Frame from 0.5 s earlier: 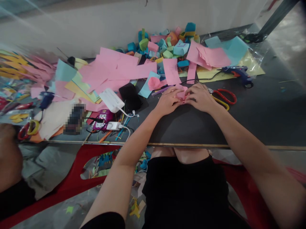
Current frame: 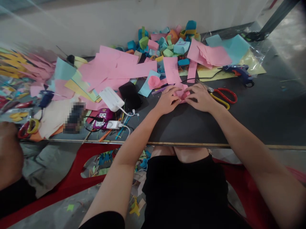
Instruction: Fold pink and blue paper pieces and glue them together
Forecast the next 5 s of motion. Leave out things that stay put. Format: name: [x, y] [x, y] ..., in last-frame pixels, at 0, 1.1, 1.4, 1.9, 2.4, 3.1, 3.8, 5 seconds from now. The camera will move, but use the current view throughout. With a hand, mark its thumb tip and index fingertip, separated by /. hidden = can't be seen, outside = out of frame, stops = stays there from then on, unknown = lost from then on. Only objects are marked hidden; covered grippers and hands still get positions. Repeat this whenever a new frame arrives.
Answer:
left hand: [181, 99]/[180, 101] [182, 99]/[176, 87] [183, 104]/[178, 90] [180, 101]/[177, 101] [181, 102]/[177, 103] [180, 103]/[177, 102] [180, 102]/[179, 100] [179, 102]/[181, 99]
right hand: [185, 99]/[184, 102] [192, 97]/[185, 82] [192, 96]/[183, 85] [182, 101]/[183, 101] [181, 101]/[186, 104] [183, 101]/[183, 102] [184, 102]/[181, 94] [184, 102]/[181, 94]

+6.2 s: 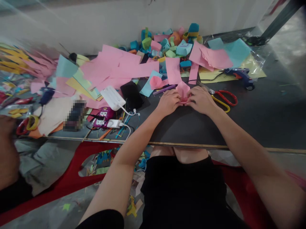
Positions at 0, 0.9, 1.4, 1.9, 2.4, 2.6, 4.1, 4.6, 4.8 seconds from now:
pink folded origami paper: [184, 93] [185, 100] [184, 101] [183, 100] [181, 104] [182, 107] [183, 104] [183, 110] [183, 111]
left hand: [183, 104]/[180, 104] [172, 102]/[177, 104] [170, 98]/[179, 96] [176, 101]/[179, 103] [176, 100]/[181, 102] [177, 102]/[180, 103] [180, 103]/[180, 105] [177, 115]/[177, 116] [179, 119]/[177, 117]
right hand: [185, 101]/[187, 105] [196, 92]/[189, 87] [189, 101]/[185, 94] [190, 99]/[183, 98] [186, 102]/[183, 106] [185, 105]/[182, 107] [186, 104]/[185, 108] [191, 115]/[187, 115] [188, 119]/[187, 114]

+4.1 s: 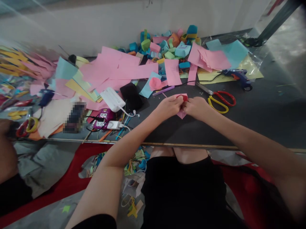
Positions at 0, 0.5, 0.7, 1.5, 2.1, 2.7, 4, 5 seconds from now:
pink folded origami paper: [182, 105] [182, 111] [183, 112] [182, 100] stops
left hand: [179, 104]/[180, 106] [176, 115]/[177, 116] [179, 120]/[177, 118] [178, 106]/[177, 106] [180, 97]/[179, 100] [180, 98]/[179, 99] [182, 102]/[181, 101] [183, 102]/[179, 101]
right hand: [185, 105]/[184, 109] [190, 115]/[186, 115] [188, 119]/[186, 115] [189, 109]/[185, 102] [186, 101]/[183, 85] [183, 103]/[181, 100] [183, 103]/[181, 90] [184, 102]/[184, 103]

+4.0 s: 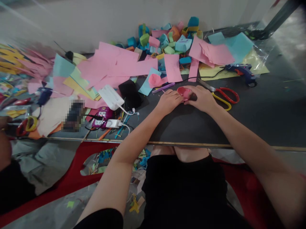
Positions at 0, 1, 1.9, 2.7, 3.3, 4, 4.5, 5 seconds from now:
pink folded origami paper: [185, 94] [184, 94] [183, 95] [185, 94] [185, 93] [185, 89] [183, 90] [176, 90]
right hand: [184, 101]/[182, 87] [185, 100]/[185, 101] [185, 101]/[181, 96] [186, 101]/[185, 102] [189, 100]/[187, 102] [187, 99]/[185, 91] [187, 96]/[181, 93] [185, 99]/[181, 91]

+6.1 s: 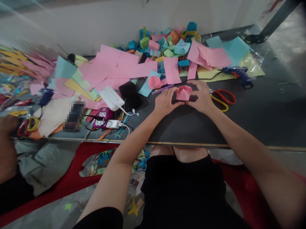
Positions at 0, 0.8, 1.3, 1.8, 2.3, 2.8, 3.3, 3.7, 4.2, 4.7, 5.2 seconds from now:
pink folded origami paper: [184, 94] [183, 97] [183, 96] [184, 97] [183, 97] [182, 96] [180, 98] stops
left hand: [183, 102]/[178, 91] [179, 103]/[180, 103] [179, 102]/[180, 96] [178, 102]/[178, 97] [182, 102]/[180, 92] [170, 95]/[176, 91] [174, 106]/[179, 100] [178, 101]/[173, 103] [180, 100]/[175, 102] [178, 99]/[173, 101] [178, 98]/[174, 101]
right hand: [184, 100]/[185, 98] [186, 102]/[182, 101] [182, 103]/[182, 94] [183, 103]/[183, 96] [183, 106]/[183, 91] [192, 97]/[184, 89] [188, 106]/[179, 97] [182, 103]/[180, 93] [184, 105]/[182, 93] [183, 103]/[181, 93] [179, 105]/[180, 103]

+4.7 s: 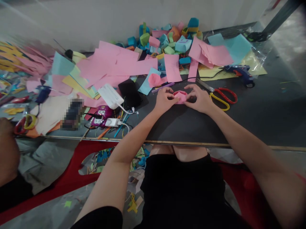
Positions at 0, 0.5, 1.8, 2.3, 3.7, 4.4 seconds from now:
left hand: [178, 97]/[174, 99] [178, 96]/[174, 100] [181, 99]/[177, 99] [182, 99]/[178, 100] [183, 102]/[181, 101] [182, 101]/[179, 102]
right hand: [183, 102]/[182, 91] [179, 103]/[180, 102] [183, 98]/[184, 99] [184, 98]/[183, 100] [183, 99]/[183, 104] [182, 102]/[183, 104]

